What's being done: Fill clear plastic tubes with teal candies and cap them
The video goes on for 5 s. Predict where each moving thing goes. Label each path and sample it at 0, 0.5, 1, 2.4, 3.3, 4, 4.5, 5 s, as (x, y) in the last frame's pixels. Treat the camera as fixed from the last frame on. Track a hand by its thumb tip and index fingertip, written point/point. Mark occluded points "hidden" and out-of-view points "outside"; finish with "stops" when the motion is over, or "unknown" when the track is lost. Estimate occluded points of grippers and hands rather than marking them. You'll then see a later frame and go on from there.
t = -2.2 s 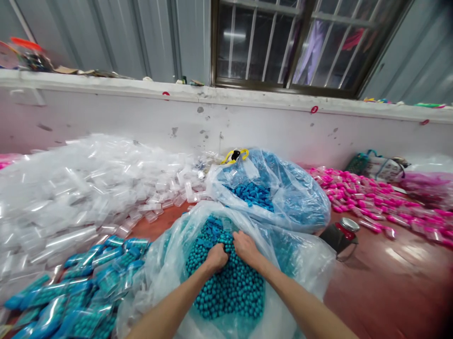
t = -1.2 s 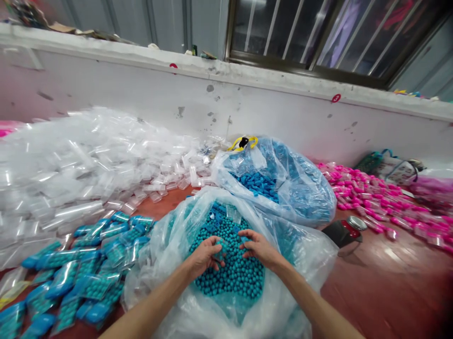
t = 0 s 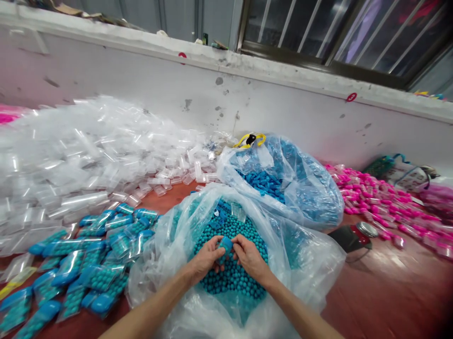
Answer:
clear plastic tube: (222, 252) (222, 253) (223, 253) (223, 265) hidden hidden hidden hidden
clear plastic tube: hidden hidden hidden hidden (224, 231) (214, 248) (233, 242) (219, 251)
left hand: (229, 248)/(228, 242) (230, 247)/(228, 233) (230, 249)/(230, 237) (227, 252)/(228, 251) (223, 232)/(219, 230) (213, 247)/(213, 246) (241, 247)/(238, 243) (229, 250)/(223, 244)
right hand: (233, 244)/(229, 248) (234, 248)/(235, 253) (235, 248)/(230, 253) (215, 282)/(219, 242) (235, 248)/(226, 229) (221, 272)/(214, 261) (241, 233)/(234, 231) (208, 224)/(204, 216)

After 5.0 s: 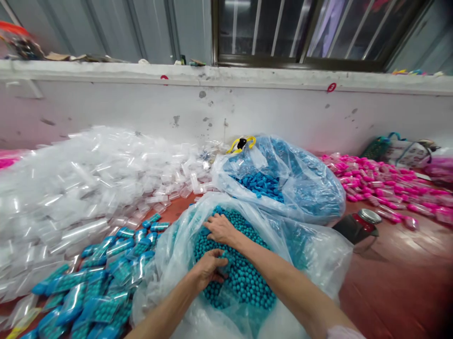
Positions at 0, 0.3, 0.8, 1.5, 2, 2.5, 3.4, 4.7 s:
blue tube cap: hidden hidden (246, 246) (236, 257) (231, 254) (229, 256) (223, 259) hidden
left hand: (232, 260)/(226, 254) (232, 258)/(228, 255) (231, 253)/(228, 255) (227, 255)/(225, 254) (229, 257)/(229, 253) (231, 262)/(231, 247) (226, 266)/(227, 256) (155, 253)/(153, 237)
right hand: (208, 236)/(204, 228) (220, 235)/(217, 237) (248, 240)/(239, 230) (239, 250)/(240, 250) (233, 250)/(227, 249) (231, 251)/(227, 250) (230, 259)/(227, 248) (237, 276)/(236, 275)

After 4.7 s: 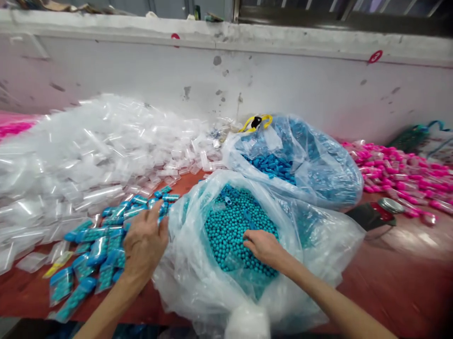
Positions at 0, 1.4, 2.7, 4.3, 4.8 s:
clear plastic tube: hidden (241, 225) (242, 231) (212, 232) hidden
blue tube cap: hidden hidden (245, 222) (212, 224) hidden
left hand: (168, 217)/(165, 203) (251, 217)/(248, 215) (249, 223)/(245, 215) (212, 226)/(213, 220) (209, 218)/(204, 212)
right hand: (243, 246)/(241, 245) (269, 217)/(263, 215) (251, 222)/(241, 225) unknown

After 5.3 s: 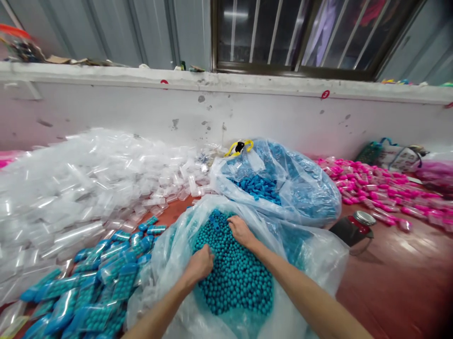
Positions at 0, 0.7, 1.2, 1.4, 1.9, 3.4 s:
clear plastic tube: (211, 254) (218, 263) (216, 270) (216, 270) (222, 266) (223, 270)
left hand: (212, 255)/(213, 256) (229, 260)/(226, 259) (224, 259)/(221, 261) (226, 257)/(222, 259) (230, 261)/(227, 252) (226, 259)/(222, 245)
right hand: (229, 226)/(224, 226) (221, 238)/(217, 239) (225, 238)/(224, 242) (237, 249)/(235, 251) (229, 252)/(228, 255) (219, 296)/(217, 253)

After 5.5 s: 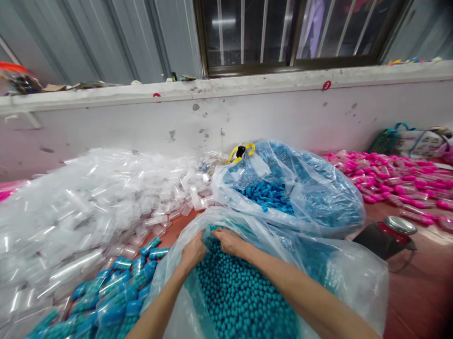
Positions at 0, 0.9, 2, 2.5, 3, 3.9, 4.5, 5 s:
clear plastic bag of teal candies: (248, 287) (249, 290) (245, 294) (241, 282) (228, 280) (244, 312) stops
left hand: (201, 244)/(205, 230) (200, 271)/(204, 272) (199, 296)/(209, 267) (206, 286)/(207, 261) (212, 268)/(207, 246) unknown
right hand: (220, 243)/(210, 237) (219, 259)/(216, 263) (229, 309)/(221, 296) (211, 232)/(208, 232) (218, 249)/(210, 249) (233, 250)/(234, 263) (257, 295)/(254, 299) (245, 294)/(237, 281)

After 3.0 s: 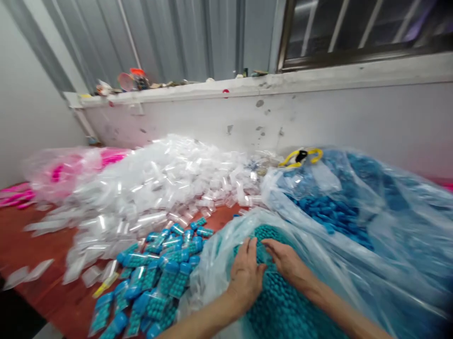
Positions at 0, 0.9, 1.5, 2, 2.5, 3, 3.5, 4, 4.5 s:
clear plastic tube: hidden hidden (282, 305) (272, 305) (279, 314) (278, 315) (287, 316) (279, 323) (285, 315)
blue tube cap: hidden hidden hidden hidden hidden (311, 291) (311, 291) (310, 303) (309, 315)
clear plastic bag of teal candies: (283, 290) (303, 337) stops
right hand: (269, 252)/(258, 248) (280, 259)/(279, 273) (310, 322)/(304, 324) (296, 313)/(285, 294) (299, 332)/(296, 331) (302, 307)/(298, 294) (310, 288)/(303, 293) (296, 278)/(291, 281) (302, 296)/(305, 310)

